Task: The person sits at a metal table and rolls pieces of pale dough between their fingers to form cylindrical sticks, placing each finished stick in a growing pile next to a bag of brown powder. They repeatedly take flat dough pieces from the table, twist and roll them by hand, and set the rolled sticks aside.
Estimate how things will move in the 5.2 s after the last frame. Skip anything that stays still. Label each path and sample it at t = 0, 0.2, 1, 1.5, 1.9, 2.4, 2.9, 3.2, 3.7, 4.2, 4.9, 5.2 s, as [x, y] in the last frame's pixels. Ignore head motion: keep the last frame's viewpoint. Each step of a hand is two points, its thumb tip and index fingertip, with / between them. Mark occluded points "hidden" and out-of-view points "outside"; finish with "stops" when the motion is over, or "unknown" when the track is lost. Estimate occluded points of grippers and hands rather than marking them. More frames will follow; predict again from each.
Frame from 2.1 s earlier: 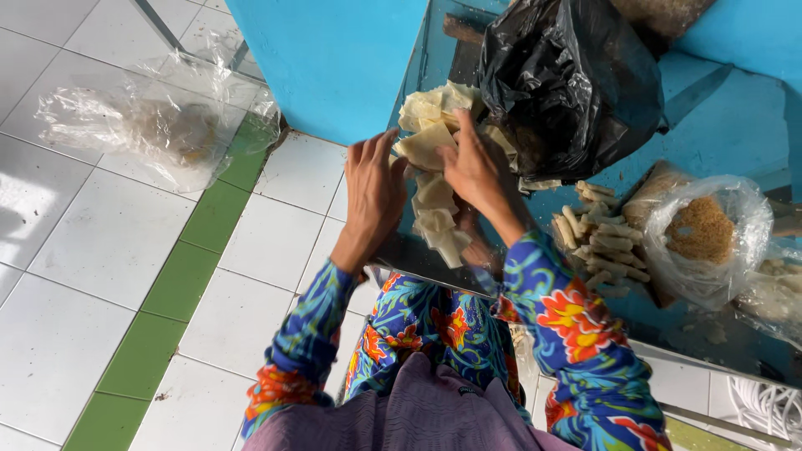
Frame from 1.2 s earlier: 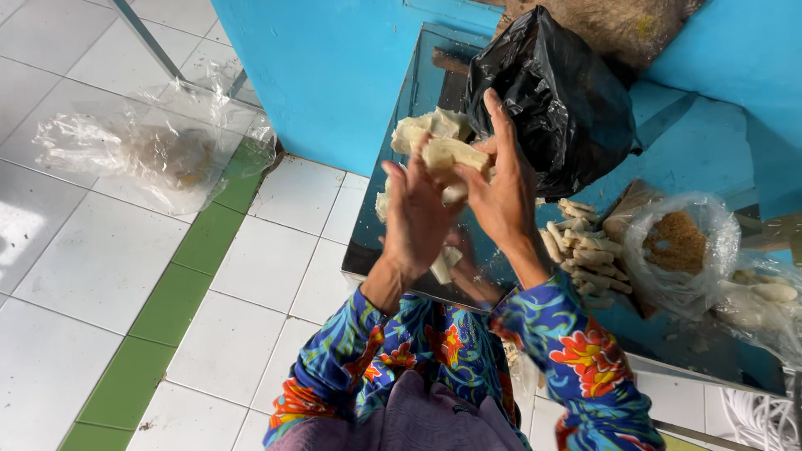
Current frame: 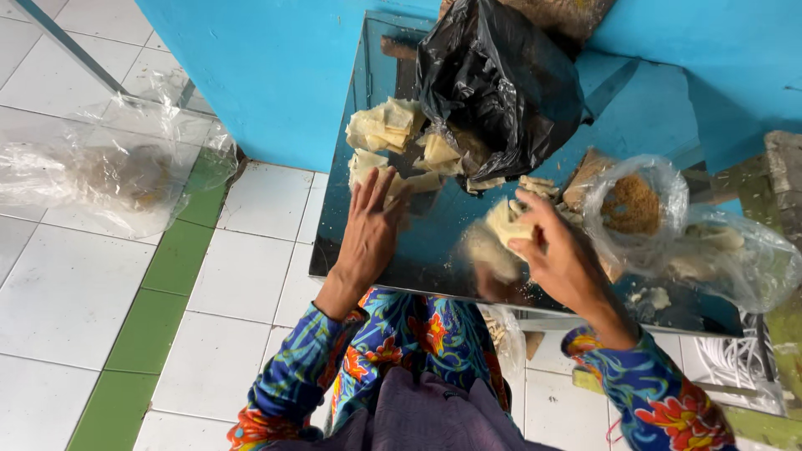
stack of pale dough sheets: [510, 223] [469, 270] [435, 234] [449, 248] [413, 238] [397, 234] stops
thin pale dough wrapper: hidden hidden hidden hidden [562, 236] [480, 284] [478, 286] [481, 289] [484, 290] [478, 290] stops
left hand: [393, 219]/[410, 188] [409, 217]/[417, 187] [417, 243]/[440, 243] [435, 249]/[455, 248] [408, 238]/[395, 229] [452, 314]/[467, 281] [450, 310]/[462, 290] [442, 310]/[462, 291] [447, 309]/[466, 291] [448, 310]/[465, 293] [444, 313]/[457, 296] [442, 310]/[457, 294]
right hand: [515, 243]/[522, 194] [485, 260]/[473, 203] [445, 262]/[461, 205] [468, 255]/[484, 209] [565, 230]/[586, 195] [603, 327]/[596, 288] [678, 350]/[647, 319] [536, 303]/[500, 279] [508, 281]/[479, 276] [512, 278]/[502, 261] [527, 293]/[502, 280] [634, 229]/[626, 199]

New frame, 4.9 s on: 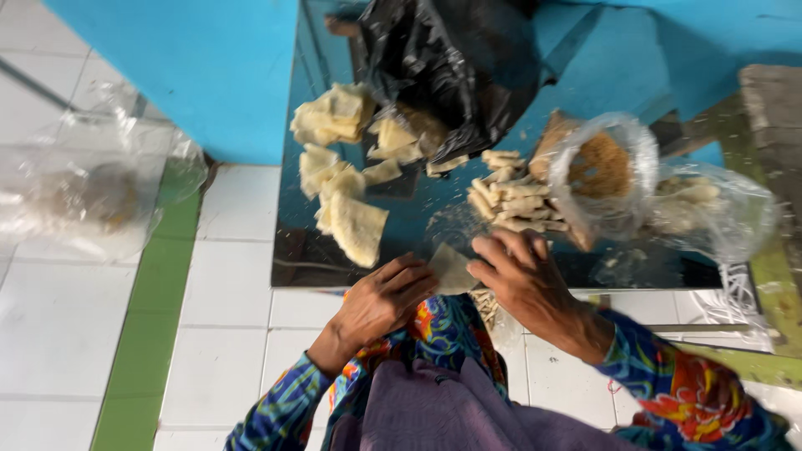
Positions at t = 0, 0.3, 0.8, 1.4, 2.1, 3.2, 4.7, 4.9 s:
left hand: [422, 300]/[433, 282] [421, 297]/[432, 280] [424, 298]/[432, 280] [427, 297]/[435, 282] [426, 299]/[437, 282] [440, 294]/[445, 275] [455, 270]/[444, 228] [391, 254]/[379, 213]
right hand: [503, 269]/[477, 260] [606, 190]/[595, 159] [577, 173]/[574, 152] [473, 259]/[477, 241] [484, 284]/[466, 268] [467, 285]/[460, 246] [476, 273]/[457, 231] [458, 253]/[455, 201]

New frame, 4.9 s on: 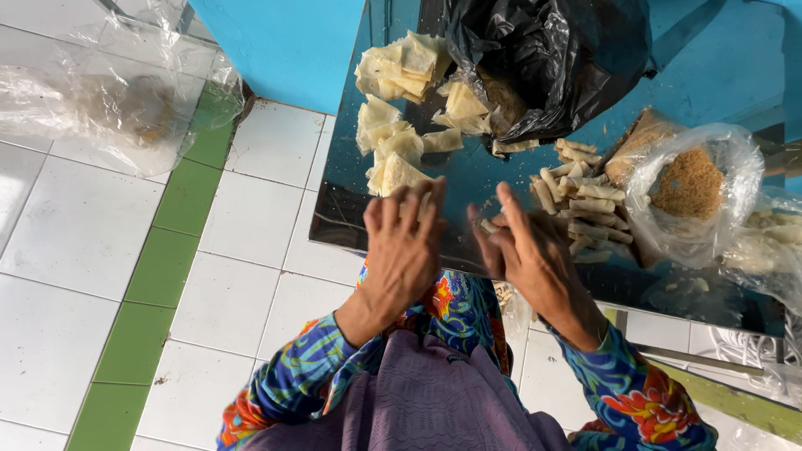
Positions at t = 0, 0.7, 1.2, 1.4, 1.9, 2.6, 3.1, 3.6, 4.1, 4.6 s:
stack of pale dough sheets: [400, 177] [404, 185] [399, 188] [397, 188] [398, 204] [405, 203] stops
thin pale dough wrapper: hidden hidden hidden hidden [446, 183] [512, 189] [570, 197] [491, 249] [484, 255] [487, 254]
thin pale dough wrapper: hidden hidden hidden hidden hidden hidden [518, 189] [414, 166] stops
left hand: [435, 228]/[433, 182] [398, 215]/[396, 181] [403, 216]/[398, 183] [414, 216]/[404, 189] [403, 213]/[404, 191] [482, 221]/[481, 159] [496, 182]/[496, 171] [459, 238]/[461, 215] [455, 282]/[467, 260] [463, 281]/[468, 260]
right hand: [503, 240]/[517, 186] [422, 209]/[432, 150] [434, 196]/[442, 143] [429, 197]/[443, 145] [468, 180]/[471, 138] [548, 165]/[548, 107] [608, 188]/[620, 136] [529, 254]/[519, 218] [506, 265]/[475, 228] [515, 254]/[491, 231]

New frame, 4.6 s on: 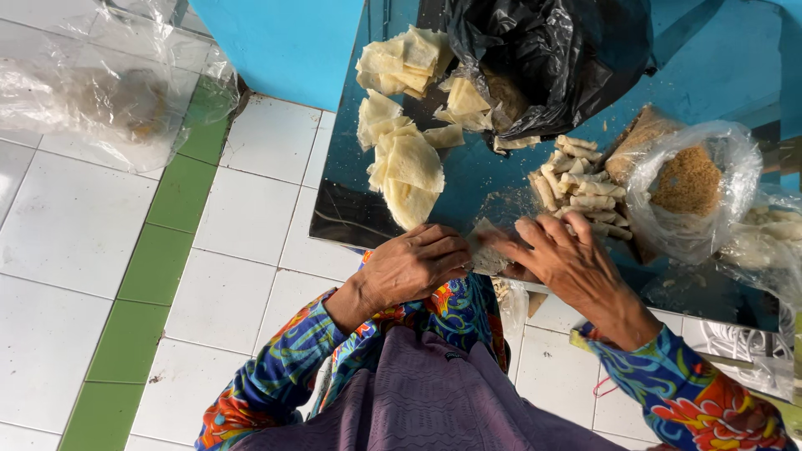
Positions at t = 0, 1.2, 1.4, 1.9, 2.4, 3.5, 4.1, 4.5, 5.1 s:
thin pale dough wrapper: [486, 251] [484, 249] [486, 248] [472, 246] [487, 248] [484, 240] [480, 230] stops
left hand: [463, 278]/[468, 257] [460, 269]/[453, 249] [465, 268]/[456, 253] [457, 261]/[453, 245] [464, 263]/[456, 252] [461, 278]/[474, 260] [466, 260]/[472, 244] [472, 266]/[478, 246] [464, 266]/[475, 243]
right hand: [515, 251]/[491, 228] [654, 158]/[665, 141] [671, 172]/[694, 143] [483, 249]/[491, 235] [518, 253]/[525, 226] [492, 285]/[493, 232] [487, 248]/[483, 200] [494, 261]/[499, 227] [493, 254]/[503, 216]

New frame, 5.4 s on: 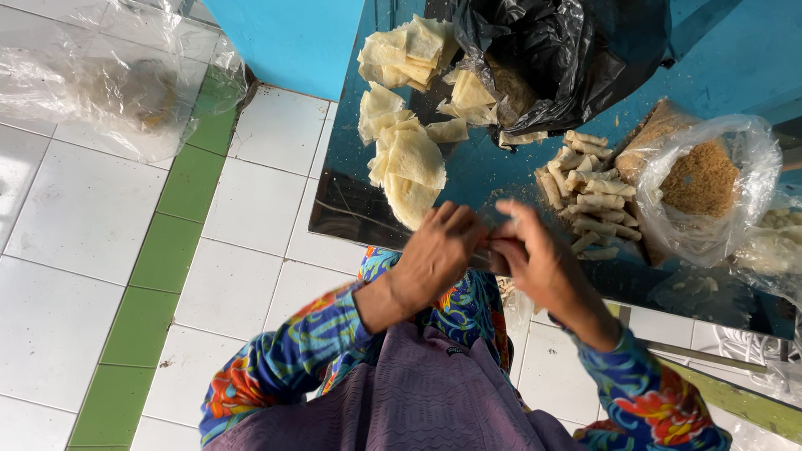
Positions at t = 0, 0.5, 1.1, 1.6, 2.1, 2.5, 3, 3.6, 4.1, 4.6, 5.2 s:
thin pale dough wrapper: [416, 159] [416, 159] [416, 159] [417, 149] [428, 148] [436, 164] [446, 161] [508, 205] [500, 238] stops
left hand: [472, 248]/[479, 237] [465, 250]/[474, 228] [465, 263]/[479, 226] [419, 189]/[420, 168] [422, 164]/[423, 156] [422, 147]/[425, 135] [471, 205]/[449, 157] [399, 134]/[398, 113] [469, 269]/[477, 245] [464, 270]/[477, 249] [463, 272]/[476, 250]
right hand: [493, 241]/[504, 197] [496, 240]/[498, 210] [510, 255]/[507, 224] [488, 214]/[507, 156] [504, 193]/[528, 133] [491, 145]/[521, 79] [477, 158]/[501, 90] [533, 195]/[555, 143] [565, 243]/[536, 207] [527, 238]/[508, 195] [529, 232]/[510, 196]

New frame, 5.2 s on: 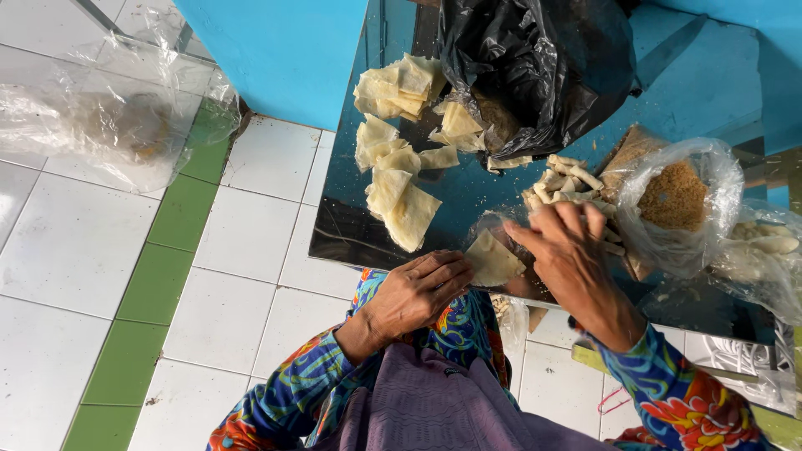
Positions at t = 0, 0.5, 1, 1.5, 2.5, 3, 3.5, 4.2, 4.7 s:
thin pale dough wrapper: [493, 261] [488, 262] [488, 261] [489, 260] [492, 260] [494, 257] [494, 258] [484, 243] [488, 266]
left hand: [458, 293]/[469, 272] [455, 291]/[469, 270] [457, 292]/[466, 272] [463, 270]/[460, 255] [467, 278]/[469, 266] [461, 293]/[482, 267] [463, 286]/[484, 265] [473, 280]/[481, 259] [474, 262]/[477, 259]
right hand: [519, 252]/[499, 218] [683, 226]/[656, 197] [660, 204]/[657, 171] [653, 211]/[661, 177] [525, 266]/[529, 236] [523, 269]/[525, 229] [522, 269]/[526, 226] [495, 263]/[489, 217] [496, 265]/[489, 221]

